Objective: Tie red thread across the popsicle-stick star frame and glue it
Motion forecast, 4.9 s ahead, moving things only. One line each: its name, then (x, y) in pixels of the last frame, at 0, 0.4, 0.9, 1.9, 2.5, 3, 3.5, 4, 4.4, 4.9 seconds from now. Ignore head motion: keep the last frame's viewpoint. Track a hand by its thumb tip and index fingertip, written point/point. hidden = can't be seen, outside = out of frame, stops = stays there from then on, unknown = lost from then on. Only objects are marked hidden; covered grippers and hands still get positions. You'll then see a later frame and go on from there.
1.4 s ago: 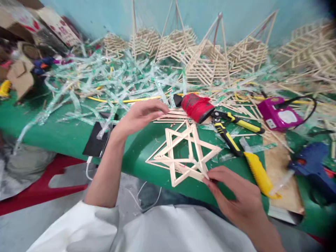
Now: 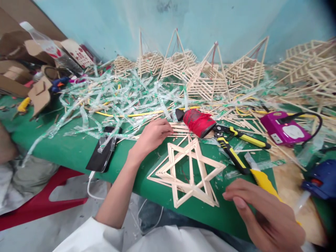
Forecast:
short piece of red thread: hidden (168, 127) (163, 128) (176, 127) (184, 125) (199, 134) (219, 145) (211, 162) (206, 171) (203, 161)
left hand: (172, 131)/(174, 135) (165, 126)/(169, 128) (167, 122)/(165, 123) (180, 130)/(176, 127) (173, 134)/(170, 131) (172, 135)/(173, 125) (215, 144)/(214, 150) (153, 211)/(172, 209) (177, 196)/(199, 181) (189, 171)/(200, 162)
right hand: (236, 196)/(227, 201) (243, 188)/(234, 192) (249, 169)/(240, 181) (176, 128)/(179, 133) (200, 116)/(202, 123) (231, 141)/(230, 151) (225, 145)/(226, 154) (224, 164)/(223, 170) (217, 168)/(217, 172) (214, 164)/(214, 170)

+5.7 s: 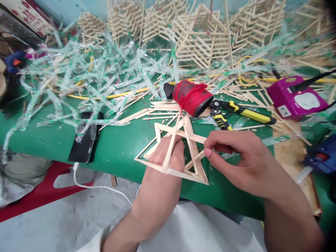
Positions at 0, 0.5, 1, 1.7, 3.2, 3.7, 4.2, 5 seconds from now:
left hand: (180, 151)/(190, 144) (181, 151)/(191, 148) (185, 148)/(194, 146) (183, 148)/(187, 146) (188, 147)/(190, 150) (187, 146)/(188, 154) (186, 146)/(191, 148) (187, 145)/(186, 156)
right hand: (207, 151)/(210, 160) (208, 144)/(210, 151) (205, 143)/(207, 151) (197, 147)/(196, 153) (194, 143)/(194, 151) (194, 144)/(193, 151) (198, 143)/(194, 149) (199, 145)/(196, 153)

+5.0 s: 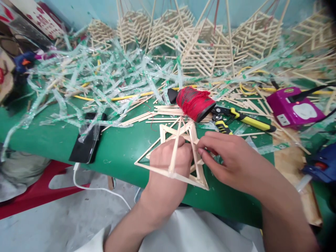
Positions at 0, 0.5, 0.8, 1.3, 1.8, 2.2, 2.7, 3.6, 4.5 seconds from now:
left hand: (189, 149)/(188, 160) (190, 153)/(190, 157) (190, 150)/(192, 155) (188, 153)/(191, 158) (186, 154)/(191, 152) (189, 150)/(190, 159) (191, 152)/(194, 156) (199, 153)/(202, 154) (197, 153)/(201, 153)
right hand: (202, 150)/(198, 157) (203, 149)/(201, 157) (202, 150)/(200, 157) (208, 146)/(209, 153) (204, 148)/(202, 155) (203, 149)/(200, 155) (206, 147)/(206, 155) (207, 144)/(207, 153) (211, 151)/(204, 147)

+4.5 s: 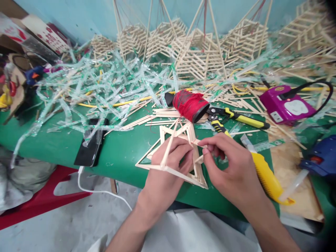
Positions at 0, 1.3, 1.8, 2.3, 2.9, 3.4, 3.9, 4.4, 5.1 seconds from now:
short piece of red thread: (196, 145) (171, 166) stops
left hand: (193, 151)/(196, 151) (142, 196)/(153, 195) (119, 139)/(119, 137) (128, 129)/(133, 125) (133, 129)/(140, 125) (130, 130)/(139, 127) (131, 132)/(140, 128) (130, 132)/(140, 129) (140, 192)/(153, 181)
right hand: (206, 149)/(199, 146) (217, 141)/(212, 141) (215, 151)/(208, 150) (204, 152)/(195, 150) (197, 161)/(183, 164) (186, 167)/(189, 176) (182, 157)/(184, 165) (180, 159)/(190, 173) (178, 159)/(185, 165)

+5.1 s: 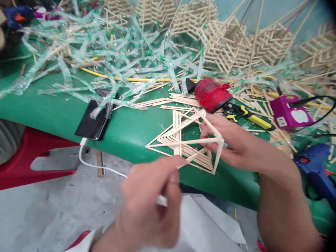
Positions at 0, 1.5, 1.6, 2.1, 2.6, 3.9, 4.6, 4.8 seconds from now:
left hand: (169, 164)/(185, 155) (191, 156)/(199, 159) (187, 158)/(197, 160) (186, 158)/(195, 160) (172, 167)/(178, 170) (147, 96)/(150, 100) (146, 104)/(148, 108) (150, 98)/(152, 102)
right hand: (203, 140)/(208, 147) (223, 140)/(224, 148) (223, 141)/(223, 149) (231, 134)/(224, 137) (223, 129)/(217, 128) (241, 140)/(234, 142) (244, 138)/(241, 139) (251, 133)/(247, 134)

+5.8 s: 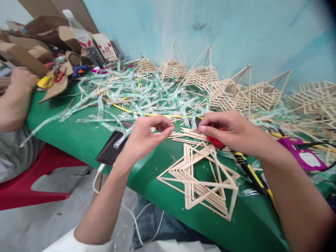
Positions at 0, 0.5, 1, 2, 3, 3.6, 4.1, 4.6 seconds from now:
short piece of red thread: (186, 130) (187, 132) (176, 132) (162, 144) (160, 139) (157, 140) (158, 135) (184, 146)
left hand: (174, 129)/(174, 133) (186, 131)/(183, 133) (170, 130)/(171, 131) (149, 146)/(151, 146) (153, 143)/(155, 144) (151, 142)/(152, 145) (147, 134)/(151, 132) (185, 157)/(192, 163)
right hand: (198, 129)/(201, 137) (191, 130)/(198, 139) (181, 132)/(185, 138) (177, 140)/(179, 143) (168, 134)/(167, 137) (169, 141)/(167, 145) (171, 135)/(172, 137) (172, 136)/(182, 135)

